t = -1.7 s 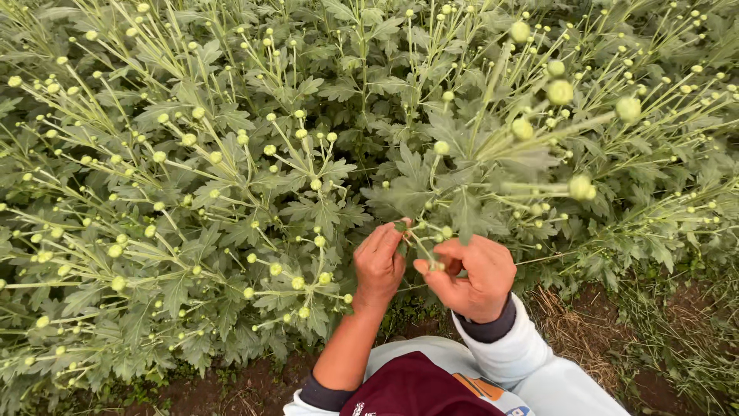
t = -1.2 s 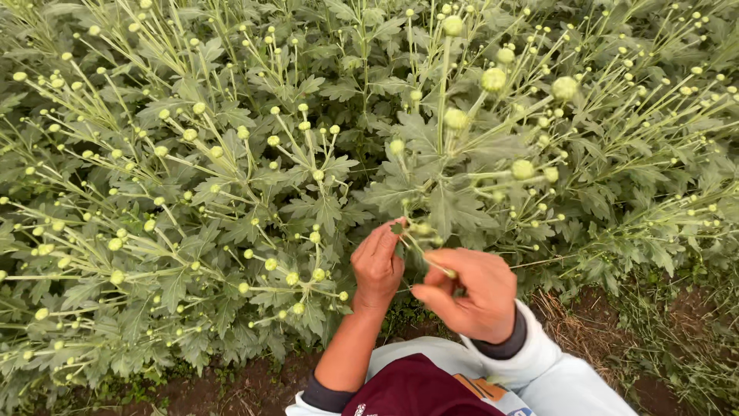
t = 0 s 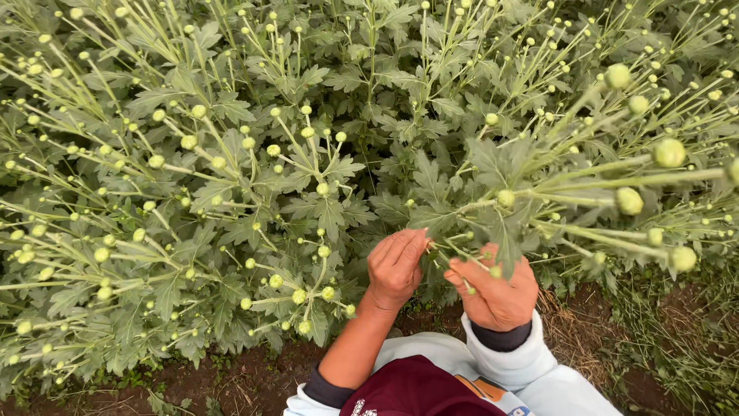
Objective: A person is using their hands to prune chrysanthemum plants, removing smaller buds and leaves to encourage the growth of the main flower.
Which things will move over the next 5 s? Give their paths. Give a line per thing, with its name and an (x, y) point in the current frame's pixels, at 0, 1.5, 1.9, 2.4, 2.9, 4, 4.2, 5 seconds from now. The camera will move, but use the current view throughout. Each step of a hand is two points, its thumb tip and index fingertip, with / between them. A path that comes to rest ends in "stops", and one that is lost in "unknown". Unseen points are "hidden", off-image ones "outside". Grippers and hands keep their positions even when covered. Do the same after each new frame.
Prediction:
tall chrysanthemum stem with large buds: (502, 196) (454, 169) (433, 192) (433, 189) (430, 197) (448, 205) (453, 211) (362, 196)
left hand: (424, 251)/(433, 240) (393, 237)/(399, 234) (399, 248)/(393, 231) (393, 246)/(388, 230) (393, 252)/(386, 239) (410, 267)/(410, 242) (408, 286)/(413, 250) (355, 245)/(358, 246)
right hand: (454, 278)/(454, 270) (452, 240)/(437, 243) (438, 253)/(443, 260) (423, 276)/(429, 265) (449, 267)/(444, 269) (414, 261)/(424, 261) (435, 273)/(430, 275) (477, 316)/(463, 306)

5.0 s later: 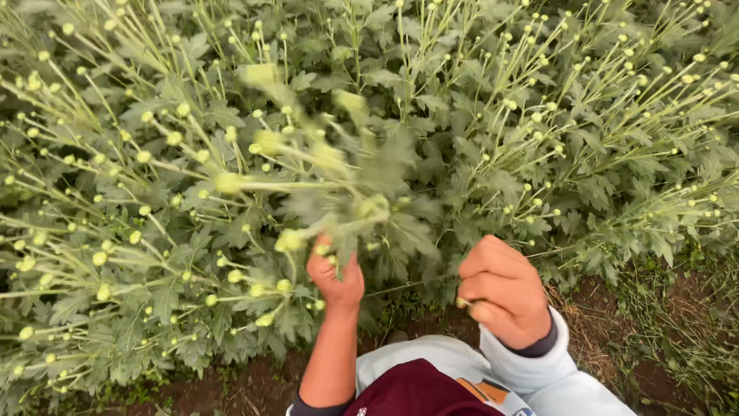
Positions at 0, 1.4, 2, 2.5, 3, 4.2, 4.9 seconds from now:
tall chrysanthemum stem with large buds: (352, 194) (365, 297) (392, 309) (453, 335) (414, 168) hidden hidden
left hand: (347, 242)/(351, 242) (375, 270)/(382, 246) (401, 271)/(409, 253) (436, 313)/(439, 301) (376, 266)/(332, 219) (377, 167)/(348, 160) (363, 157)/(338, 147)
right hand: (465, 300)/(452, 293) (405, 230)/(402, 210) (505, 225)/(496, 221) (509, 259)/(499, 256) (421, 243)/(413, 229) (418, 170)/(425, 154) (396, 192)/(399, 195)

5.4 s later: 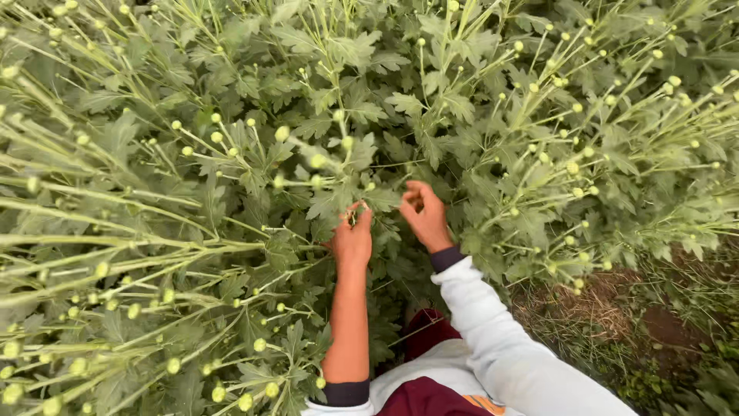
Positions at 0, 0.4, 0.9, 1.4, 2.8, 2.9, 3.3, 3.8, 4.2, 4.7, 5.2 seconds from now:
short chrysanthemum stem with small buds: (343, 180) (344, 177) (364, 198) (366, 211) (361, 183) (363, 188) (353, 192) (362, 197) (351, 195) (354, 191) (347, 188)
left hand: (371, 216)/(362, 214) (374, 234)/(369, 221) (377, 231)/(373, 232) (376, 249)/(373, 249) (383, 233)/(378, 231) (380, 231)/(374, 229) (377, 235)/(370, 236) (374, 231)/(365, 228) (371, 244)/(353, 238) (370, 243)/(356, 238) (373, 232)/(358, 226)
right hand: (398, 212)/(408, 192) (395, 216)/(395, 216) (396, 225)/(380, 205) (402, 238)/(388, 214) (380, 223)/(382, 217) (384, 218)/(393, 232) (408, 212)/(390, 198) (389, 204)/(392, 215) (386, 218)/(388, 224) (384, 213)/(376, 215) (392, 223)/(394, 220)

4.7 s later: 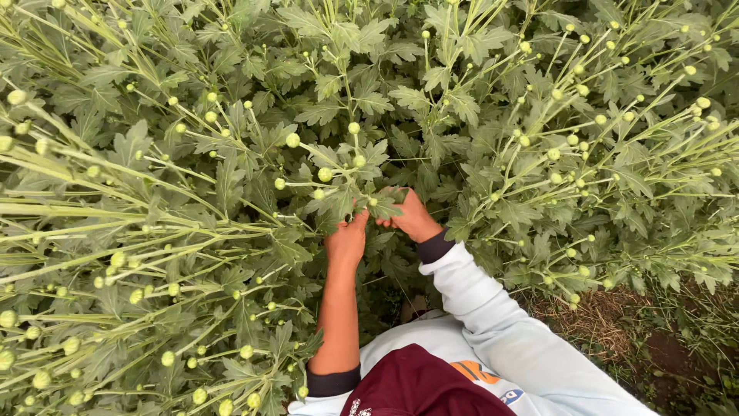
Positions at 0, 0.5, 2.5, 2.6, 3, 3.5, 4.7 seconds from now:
short chrysanthemum stem with small buds: (351, 181) (342, 178) (300, 173) (302, 174) (331, 174) (337, 171) (393, 193)
left hand: (362, 235)/(349, 229) (362, 224)/(350, 217) (341, 214)/(335, 209) (340, 214)/(334, 208) (350, 221)/(348, 214) (366, 216)/(367, 210) (377, 223)/(381, 244)
right hand: (378, 207)/(372, 209) (387, 218)/(390, 215) (407, 208)/(407, 206) (408, 217)/(413, 212) (395, 230)/(399, 227) (393, 216)/(400, 220) (432, 184)/(425, 188)

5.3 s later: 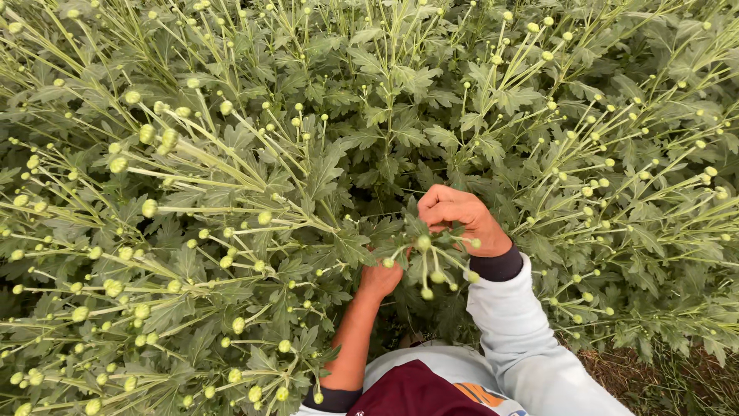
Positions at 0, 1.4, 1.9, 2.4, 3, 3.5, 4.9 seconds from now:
short chrysanthemum stem with small buds: (427, 247) (415, 262) hidden hidden hidden hidden hidden
leafy chrysanthemum stem with small buds: (390, 90) (390, 90) (390, 90) (390, 90) (477, 115) (456, 128) (309, 154)
left hand: (409, 258)/(403, 273) (402, 270)/(394, 263) (431, 239)/(425, 229) (469, 195)/(467, 170) (438, 186)/(424, 160) (448, 191)/(429, 168) (360, 220)/(339, 202)
right hand: (454, 241)/(421, 234) (460, 215)/(454, 226) (477, 170)/(495, 158) (461, 137)/(474, 121) (459, 184)/(458, 182) (486, 199)/(478, 202) (375, 138)/(375, 127)

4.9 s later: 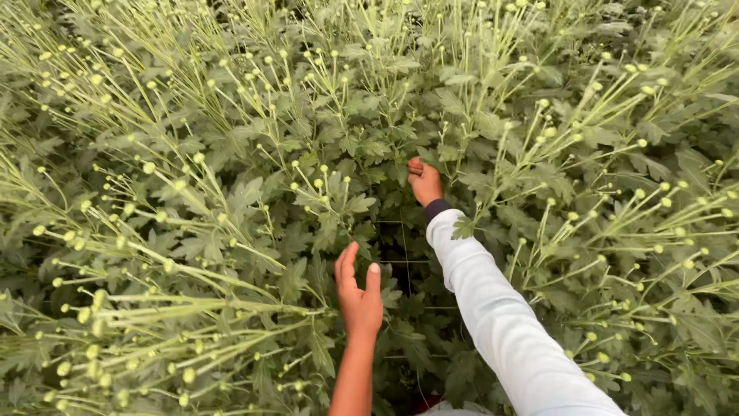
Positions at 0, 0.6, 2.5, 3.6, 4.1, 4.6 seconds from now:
leafy chrysanthemum stem with small buds: (331, 206) (331, 206) (355, 214) (347, 218) stops
left hand: (375, 275)/(358, 253) (385, 270)/(370, 246) (350, 237)/(348, 227) (349, 253)/(355, 243) (349, 246)/(355, 235) (345, 251)/(350, 237)
right hand: (410, 183)/(411, 173) (422, 212)/(418, 207) (413, 233)/(412, 230) (414, 228)/(412, 218) (423, 233)/(423, 235) (419, 244)/(421, 247)

